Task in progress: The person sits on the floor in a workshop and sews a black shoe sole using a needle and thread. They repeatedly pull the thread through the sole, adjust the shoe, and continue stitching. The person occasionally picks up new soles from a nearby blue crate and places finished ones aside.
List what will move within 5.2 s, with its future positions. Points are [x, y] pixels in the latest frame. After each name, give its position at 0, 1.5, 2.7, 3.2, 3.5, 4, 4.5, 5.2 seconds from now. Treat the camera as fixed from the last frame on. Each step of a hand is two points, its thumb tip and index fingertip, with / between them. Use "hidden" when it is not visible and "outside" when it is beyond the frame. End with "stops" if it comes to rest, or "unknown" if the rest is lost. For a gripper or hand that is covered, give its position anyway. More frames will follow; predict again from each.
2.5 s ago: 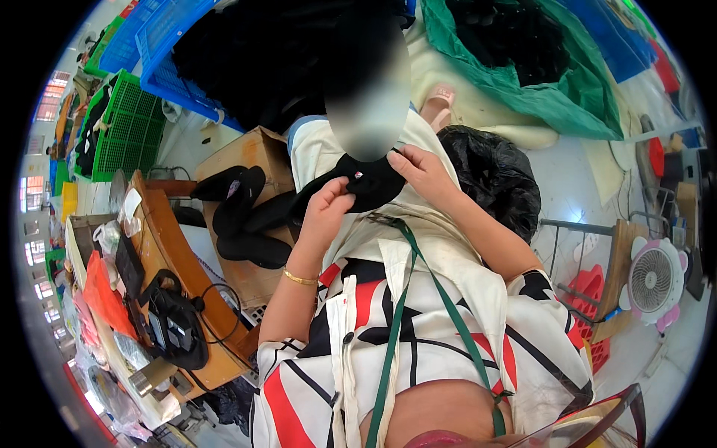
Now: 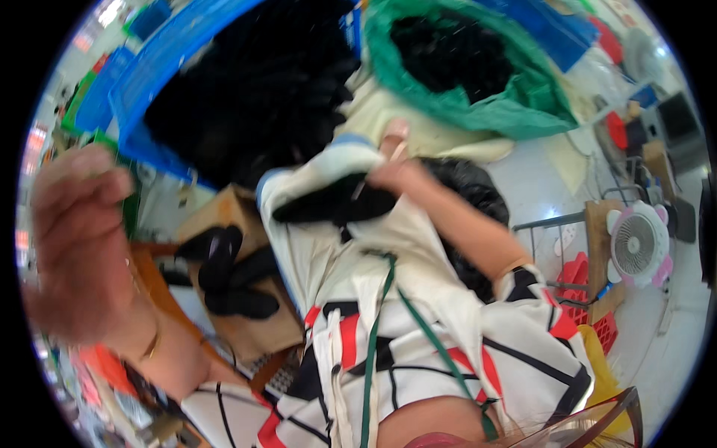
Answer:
small black bow with metal bead: hidden [321, 211] [314, 229] [316, 213] [318, 216] [322, 203] [321, 191] [311, 195]
sewing needle with black thread: hidden hidden hidden hidden hidden [319, 190] [321, 179] [323, 165]
left hand: [48, 251]/[92, 176] [315, 211]/[310, 215] [325, 226]/[331, 228] [315, 219]/[321, 215] [319, 223]/[323, 219] [323, 205]/[329, 203] [318, 196]/[322, 198] [310, 202]/[312, 200]
right hand: [373, 182]/[371, 180] [328, 203]/[332, 211] [326, 234]/[325, 229] [317, 211]/[330, 214] [322, 211]/[329, 209] [320, 194]/[324, 194] [321, 178]/[326, 179] [318, 187]/[315, 183]

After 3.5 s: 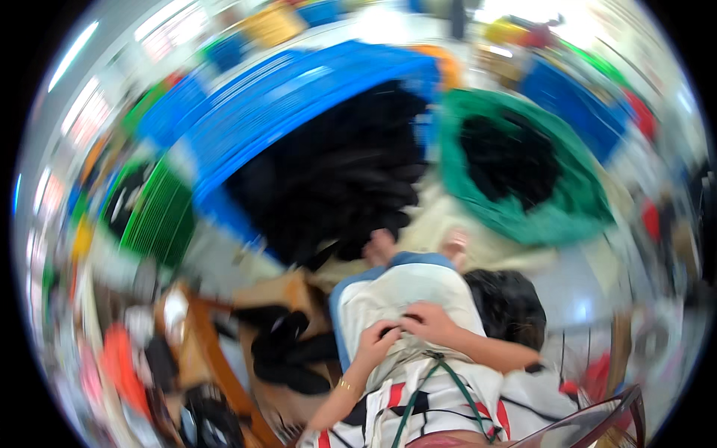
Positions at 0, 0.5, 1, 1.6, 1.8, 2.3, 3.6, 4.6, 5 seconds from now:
small black bow with metal bead: [397, 325] [404, 315] [404, 305] [394, 306] [384, 309] [395, 320] [404, 329] [387, 329] [397, 324]
sewing needle with black thread: hidden [405, 306] [408, 297] [412, 285] [412, 283] [407, 306] [398, 320] [394, 312] [410, 294]
left hand: [396, 331]/[399, 327] [403, 316]/[407, 315] [400, 309]/[402, 309] [390, 311]/[392, 309] [381, 315]/[380, 308] [386, 322]/[386, 311] [395, 332]/[394, 320] stops
right hand: [403, 322]/[407, 320] [405, 309]/[409, 310] [406, 295]/[409, 295] [404, 303]/[401, 298] [411, 287]/[406, 284] [409, 311]/[401, 311] [405, 323]/[401, 323] [397, 310]/[400, 315] [416, 294]/[413, 286]

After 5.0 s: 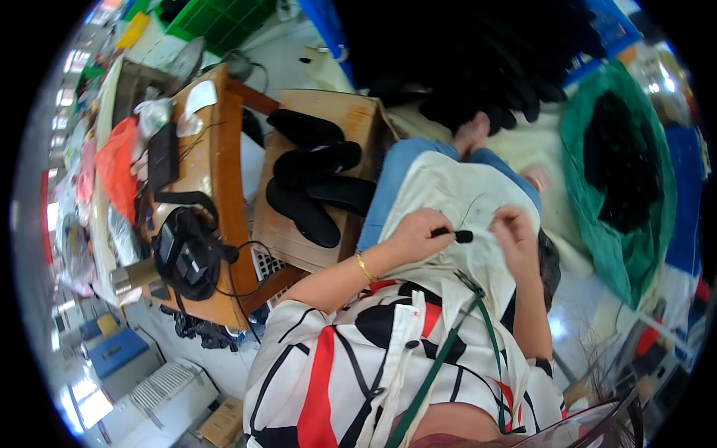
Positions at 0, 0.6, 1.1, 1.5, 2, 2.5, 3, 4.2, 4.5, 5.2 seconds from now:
black cloth shoe: [317, 161] [317, 161] [320, 161] [308, 143] [439, 173] [427, 211] [406, 216] stops
small black bow with metal bead: [455, 235] [436, 224] [432, 217] [442, 207] [495, 220] [477, 171] hidden hidden hidden hidden
sewing needle with black thread: [493, 220] [463, 205] hidden hidden hidden [493, 192] [439, 216] [427, 217] stops
left hand: [449, 238]/[448, 232] [431, 230]/[429, 227] [337, 172]/[325, 155] [317, 142]/[308, 148] [436, 157]/[449, 163] [430, 210]/[415, 227] [412, 213]/[416, 207] [417, 214]/[413, 204] stops
right hand: [499, 225]/[502, 214] [467, 215]/[467, 203] [448, 223]/[449, 220] [449, 217]/[449, 212] [485, 218]/[498, 212] [487, 185]/[489, 178] [438, 234]/[435, 230] [437, 227]/[434, 224] stops

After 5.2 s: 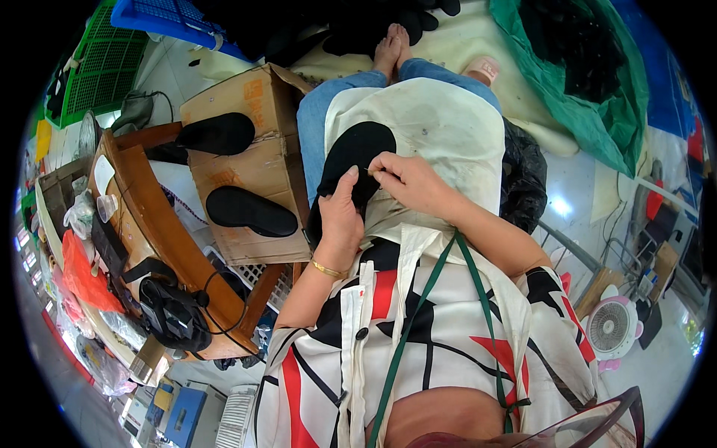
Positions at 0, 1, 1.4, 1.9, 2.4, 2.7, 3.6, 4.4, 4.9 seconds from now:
black cloth shoe: [352, 170] [343, 174] [362, 145] [411, 161] [414, 164] [404, 160] [405, 156] [405, 153] [403, 150]
small black bow with metal bead: hidden hidden [391, 166] [427, 185] [403, 165] [388, 178] [395, 189] [401, 193] [413, 186]
sewing needle with black thread: [367, 170] hidden hidden hidden [449, 172] [508, 154] [405, 184] [410, 188] hidden
left hand: [355, 170]/[352, 159] [380, 180]/[378, 177] [404, 173]/[395, 175] [416, 199]/[413, 180] [425, 168]/[405, 163] [406, 183]/[396, 173] [392, 174]/[397, 182] [397, 185]/[399, 179] [407, 190]/[407, 185]
right hand: [380, 175]/[376, 171] [384, 174]/[387, 165] [419, 170]/[425, 167] [460, 166]/[451, 169] [455, 169]/[451, 172] [516, 151]/[514, 153] [418, 191]/[413, 185] [418, 194]/[417, 196] [416, 193]/[416, 195]

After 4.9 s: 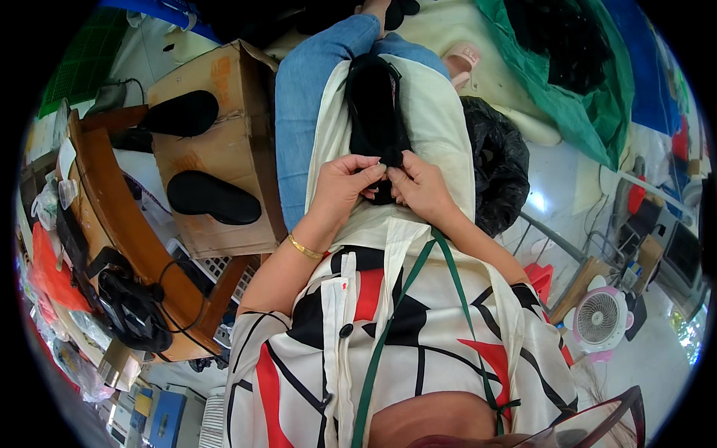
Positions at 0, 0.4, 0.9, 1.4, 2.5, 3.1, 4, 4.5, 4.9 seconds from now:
black cloth shoe: [375, 123] [378, 123] [372, 127] [370, 144] [369, 145] [370, 144] [372, 148] [375, 151] [367, 146]
small black bow with metal bead: [387, 162] [382, 166] [373, 161] [350, 172] hidden hidden hidden hidden [361, 185]
sewing needle with black thread: hidden hidden hidden hidden [433, 141] [434, 182] [443, 226] [392, 194] [368, 180]
left hand: [379, 166]/[380, 161] [375, 172]/[375, 170] [365, 166]/[367, 164] [364, 176]/[361, 168] [367, 184]/[366, 178] [365, 187]/[364, 177] [362, 182]/[360, 173] [364, 190]/[366, 183] [350, 203]/[359, 195]
right hand: [390, 171]/[390, 174] [386, 174]/[383, 152] [378, 154]/[373, 149] [373, 175]/[372, 167] [441, 143]/[429, 156] [442, 193]/[432, 201] [454, 236]/[441, 235] [443, 199]/[433, 191] [384, 188]/[379, 181]

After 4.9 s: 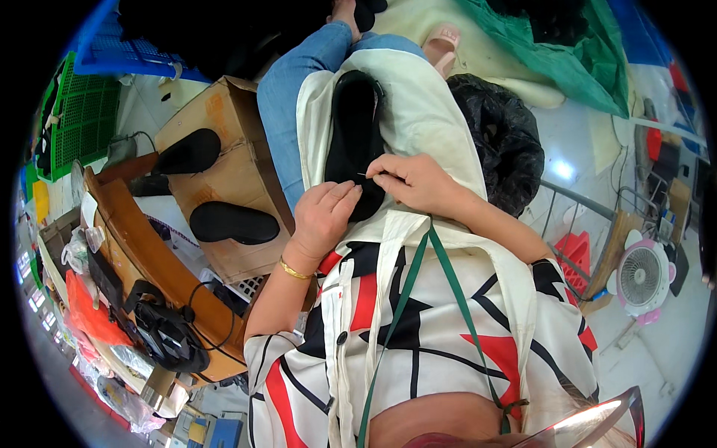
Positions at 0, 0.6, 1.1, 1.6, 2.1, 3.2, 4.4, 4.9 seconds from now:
left hand: [352, 201]/[358, 191] [347, 200]/[359, 188] [352, 199]/[359, 188] [352, 197]/[359, 191] [351, 195]/[360, 186] [355, 185]/[359, 179] [361, 187]/[358, 176] [358, 187]/[353, 179]
right hand: [379, 179]/[374, 174] [382, 182]/[376, 179] [380, 179]/[374, 175] [362, 171]/[369, 164] [350, 175]/[353, 171] [362, 125]/[369, 130] [384, 174]/[381, 171] [387, 186]/[381, 179]

